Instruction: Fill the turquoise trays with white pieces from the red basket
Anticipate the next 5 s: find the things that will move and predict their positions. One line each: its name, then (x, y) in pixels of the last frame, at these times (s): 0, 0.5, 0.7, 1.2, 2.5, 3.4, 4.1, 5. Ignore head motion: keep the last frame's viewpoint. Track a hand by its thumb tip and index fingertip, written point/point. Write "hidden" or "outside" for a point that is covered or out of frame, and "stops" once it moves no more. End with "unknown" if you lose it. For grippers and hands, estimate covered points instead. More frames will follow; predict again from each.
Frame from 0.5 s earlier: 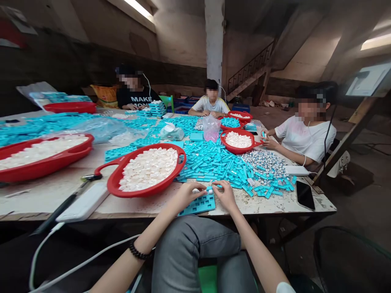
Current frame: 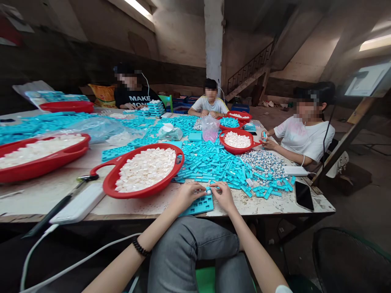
left hand: (207, 191)/(206, 193) (208, 191)/(206, 194) (207, 192)/(205, 194) (203, 191)/(204, 193) (205, 199)/(208, 193) (203, 201)/(208, 197) (202, 192)/(203, 187) (201, 195)/(205, 185)
right hand: (213, 188)/(208, 187) (213, 188)/(207, 188) (212, 194)/(203, 191) (211, 196)/(201, 193) (208, 196)/(203, 190) (211, 198)/(204, 195) (206, 190)/(204, 190) (199, 193)/(205, 188)

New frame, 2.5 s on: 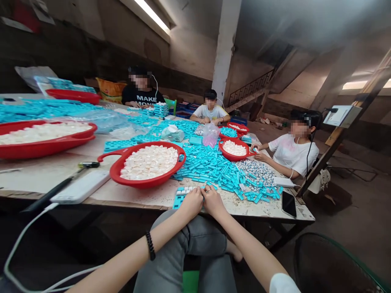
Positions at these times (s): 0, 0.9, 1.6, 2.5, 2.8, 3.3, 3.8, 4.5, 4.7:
left hand: (200, 199)/(203, 194) (198, 200)/(203, 197) (199, 191)/(199, 187) (198, 194)/(202, 185) (194, 193)/(201, 185) (197, 193)/(202, 186) (197, 192)/(201, 186) (197, 190)/(200, 184) (197, 188)/(201, 180)
right hand: (204, 196)/(199, 191) (205, 198)/(199, 195) (202, 190)/(200, 190) (197, 191)/(201, 188) (198, 191)/(203, 189) (199, 190)/(203, 188) (200, 190)/(201, 189) (200, 189)/(199, 185) (203, 188)/(201, 185)

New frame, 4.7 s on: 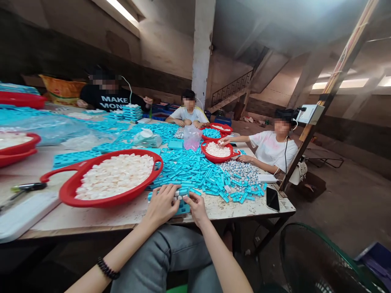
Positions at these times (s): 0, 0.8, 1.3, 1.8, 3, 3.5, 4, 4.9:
turquoise slotted tray: (169, 203) (164, 193) (187, 204) (185, 209) (187, 209) (183, 207) (180, 204) (179, 208)
left hand: (177, 197)/(181, 188) (183, 184)/(176, 183) (189, 183)/(185, 189) (187, 187)/(184, 195) (183, 204)/(184, 192) (180, 200)/(186, 191) (180, 197)/(190, 191) (125, 183)/(127, 182)
right hand: (183, 197)/(181, 194) (238, 172)/(237, 170) (222, 170)/(222, 169) (189, 199)/(185, 197) (214, 185)/(226, 171) unknown

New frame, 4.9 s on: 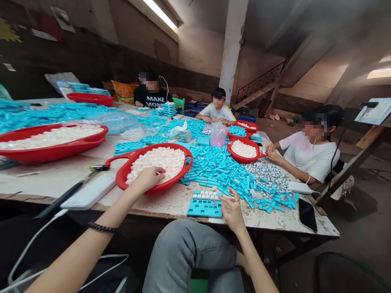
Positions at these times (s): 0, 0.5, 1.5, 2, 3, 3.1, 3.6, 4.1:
small white piece: hidden (163, 171) (211, 196) stops
left hand: (162, 174)/(164, 173) (162, 171)/(163, 172) (210, 195)/(213, 196) (211, 197)/(212, 195) (216, 200)/(215, 200) (216, 201)/(215, 200) (216, 200)/(216, 200) (214, 198)/(214, 198)
right hand: (223, 204)/(217, 198) (217, 207)/(213, 202) (214, 203)/(212, 201) stops

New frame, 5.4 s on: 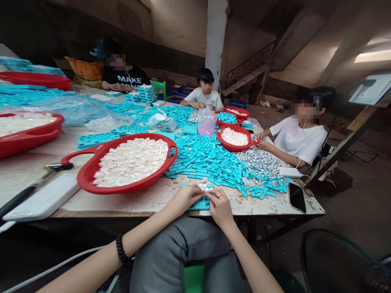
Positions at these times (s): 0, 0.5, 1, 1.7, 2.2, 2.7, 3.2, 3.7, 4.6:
left hand: (205, 193)/(207, 196) (204, 203)/(207, 196) (203, 208)/(206, 200) (203, 207)/(207, 196) (202, 207)/(209, 193) (194, 192)/(199, 185) (186, 189)/(191, 185) (188, 191)/(193, 189) (189, 191)/(195, 189)
right hand: (212, 198)/(201, 192) (211, 199)/(201, 193) (210, 199)/(202, 194) (212, 200)/(203, 192) (256, 180)/(254, 178) (249, 179)/(246, 176) (198, 196)/(196, 194) stops

